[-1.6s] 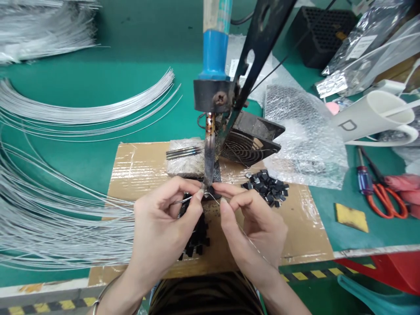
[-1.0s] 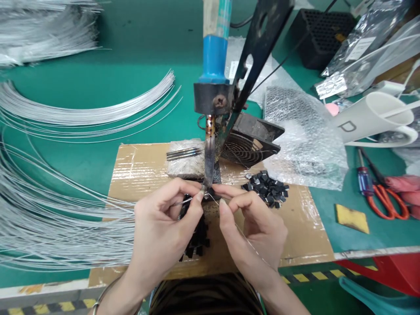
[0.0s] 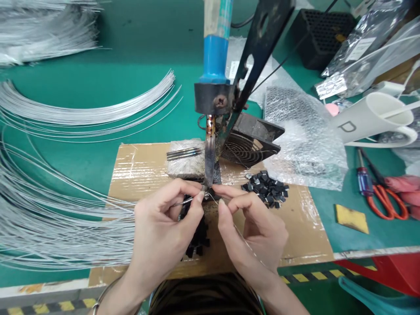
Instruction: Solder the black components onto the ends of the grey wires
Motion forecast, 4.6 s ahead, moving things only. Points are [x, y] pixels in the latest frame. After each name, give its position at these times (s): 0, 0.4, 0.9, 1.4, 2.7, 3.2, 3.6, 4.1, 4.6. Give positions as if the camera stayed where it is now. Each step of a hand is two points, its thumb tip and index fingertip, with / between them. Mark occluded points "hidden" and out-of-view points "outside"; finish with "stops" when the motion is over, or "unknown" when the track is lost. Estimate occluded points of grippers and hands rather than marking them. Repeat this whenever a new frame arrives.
thin silver solder wire: [241, 235] [239, 238] [237, 240] [238, 239] [239, 240] [239, 240] [239, 240] [239, 241] [264, 236]
pair of grey wires: [105, 199] [103, 199] [104, 200] [104, 201] [103, 200] [103, 201] [104, 201] [103, 202] [98, 207]
left hand: [201, 196]/[203, 201] [199, 197]/[201, 202] [199, 196]/[203, 200] [200, 196]/[204, 201] [199, 196]/[203, 202] [200, 197]/[204, 201] [199, 197]/[204, 202] [199, 198]/[204, 204] [190, 206]/[193, 210]
right hand: [219, 209]/[224, 218] [220, 209]/[222, 218] [219, 210]/[220, 217] [218, 211]/[221, 217] [218, 210]/[220, 216] [218, 210]/[220, 216] [219, 208]/[220, 214] [218, 210]/[219, 214] [268, 195]/[261, 199]

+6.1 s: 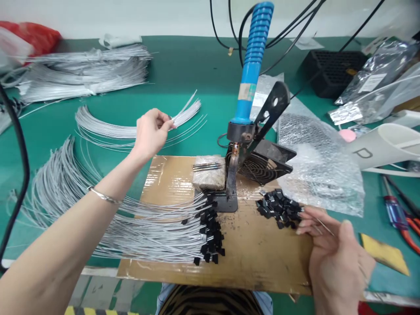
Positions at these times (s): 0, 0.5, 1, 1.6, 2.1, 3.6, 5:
thin silver solder wire: [336, 237] [330, 238] [336, 244] [256, 258] [261, 255] [260, 246] [256, 242]
pair of grey wires: [135, 137] [123, 142] [112, 163] [131, 212] [131, 210] [147, 198] [146, 197]
left hand: [174, 121]/[171, 123] [168, 127]/[160, 127] [163, 156]/[158, 161] [181, 225]/[172, 236] [176, 219]/[166, 231] [222, 225]/[221, 235] [221, 225]/[220, 235]
right hand: [346, 223]/[312, 215] [330, 220]/[309, 218] [343, 225]/[310, 219] [215, 241]/[216, 248] [222, 237]/[228, 252] [234, 227]/[224, 222] [230, 226]/[223, 223]

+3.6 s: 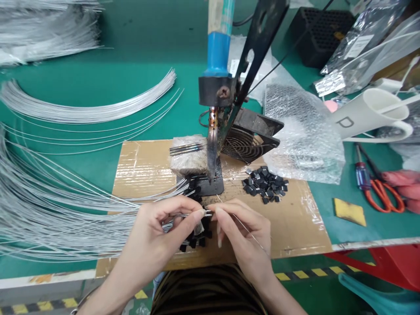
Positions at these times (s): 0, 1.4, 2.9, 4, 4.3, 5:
left hand: [204, 212]/[205, 222] [203, 211]/[203, 222] [200, 213]/[201, 223] [199, 210]/[200, 218] [197, 209]/[199, 213] [199, 212]/[201, 218]
right hand: [218, 212]/[207, 208] [213, 212]/[205, 210] [215, 210]/[210, 219] [217, 205]/[208, 217] [213, 210]/[206, 211] [213, 212]/[208, 216]

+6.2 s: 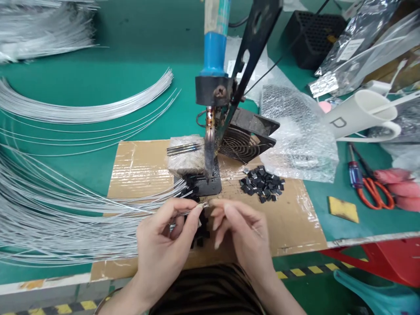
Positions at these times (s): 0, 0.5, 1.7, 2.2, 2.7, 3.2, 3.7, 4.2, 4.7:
thin silver solder wire: [240, 223] [277, 216] [249, 226] [250, 226] [245, 223] [246, 225] [246, 216] stops
pair of grey wires: [102, 197] [103, 195] [108, 194] [108, 193] [108, 188] [110, 181] [112, 177] stops
small black component: hidden [245, 183] [210, 213] [214, 211] [211, 200] [211, 191] [210, 184] stops
left hand: [195, 210]/[196, 210] [194, 209]/[195, 213] [204, 214]/[207, 220] [204, 214]/[206, 221] [202, 202]/[203, 207] [203, 192]/[202, 197] [202, 186]/[201, 190] [203, 184]/[202, 188] [203, 183]/[203, 188]
right hand: [224, 205]/[214, 204] [246, 182]/[248, 182] [214, 206]/[212, 210] [225, 204]/[213, 202] [242, 207]/[241, 226] [226, 206]/[234, 219] [226, 198]/[233, 210] stops

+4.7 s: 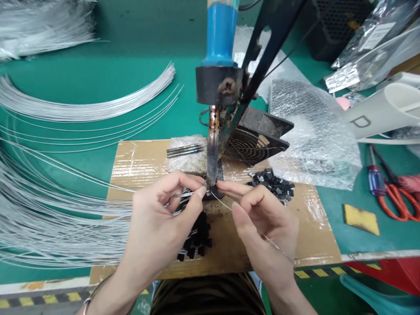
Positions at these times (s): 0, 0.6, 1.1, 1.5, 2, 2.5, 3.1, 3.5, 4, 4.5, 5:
thin silver solder wire: [255, 228] [253, 229] [252, 230] [253, 230] [253, 233] [252, 234] [250, 235] [250, 236] [248, 239] [246, 243] [245, 244]
right hand: [232, 204]/[238, 221] [230, 204]/[238, 221] [229, 204]/[236, 219] [228, 204]/[237, 219] [228, 206]/[236, 223] [227, 208]/[234, 221] [225, 209]/[232, 222] [227, 212]/[234, 224] [224, 212]/[229, 223] [222, 213]/[225, 223] [223, 213]/[226, 221]

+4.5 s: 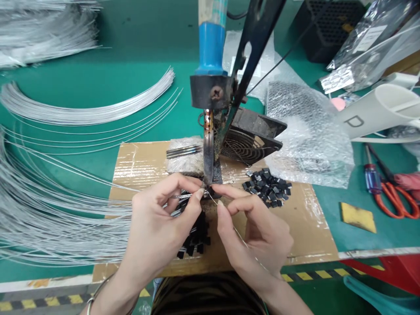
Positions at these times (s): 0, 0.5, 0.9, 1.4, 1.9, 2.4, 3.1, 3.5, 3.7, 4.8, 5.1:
thin silver solder wire: [241, 238] [240, 239] [240, 239] [240, 240] [243, 240] [302, 226] [302, 224] [299, 223] [299, 223] [300, 226] [302, 233]
pair of grey wires: [102, 183] [100, 183] [99, 183] [99, 183] [99, 185] [84, 217] hidden hidden hidden hidden hidden
small black component: [209, 192] [209, 192] [209, 192] [209, 192] [208, 194] [191, 203] [164, 217] stops
pair of grey wires: hidden hidden hidden hidden hidden hidden hidden [93, 139] [96, 140] [86, 140] [65, 184]
left hand: [201, 193]/[202, 198] [202, 192]/[202, 198] [202, 194]/[202, 200] [202, 194]/[202, 200] [199, 196]/[203, 203] [171, 203]/[175, 203] [157, 161]/[156, 165] [164, 102]/[160, 99] [173, 98]/[167, 92] [156, 93]/[157, 96] [145, 141]/[144, 151]
right hand: [220, 211]/[222, 219] [220, 211]/[222, 218] [219, 211]/[221, 217] [218, 211]/[220, 216] [219, 212]/[223, 219] [282, 198]/[287, 209] [287, 199]/[289, 209] [278, 196]/[284, 204] [278, 196]/[283, 203] [277, 196]/[281, 203] [282, 202]/[285, 209]

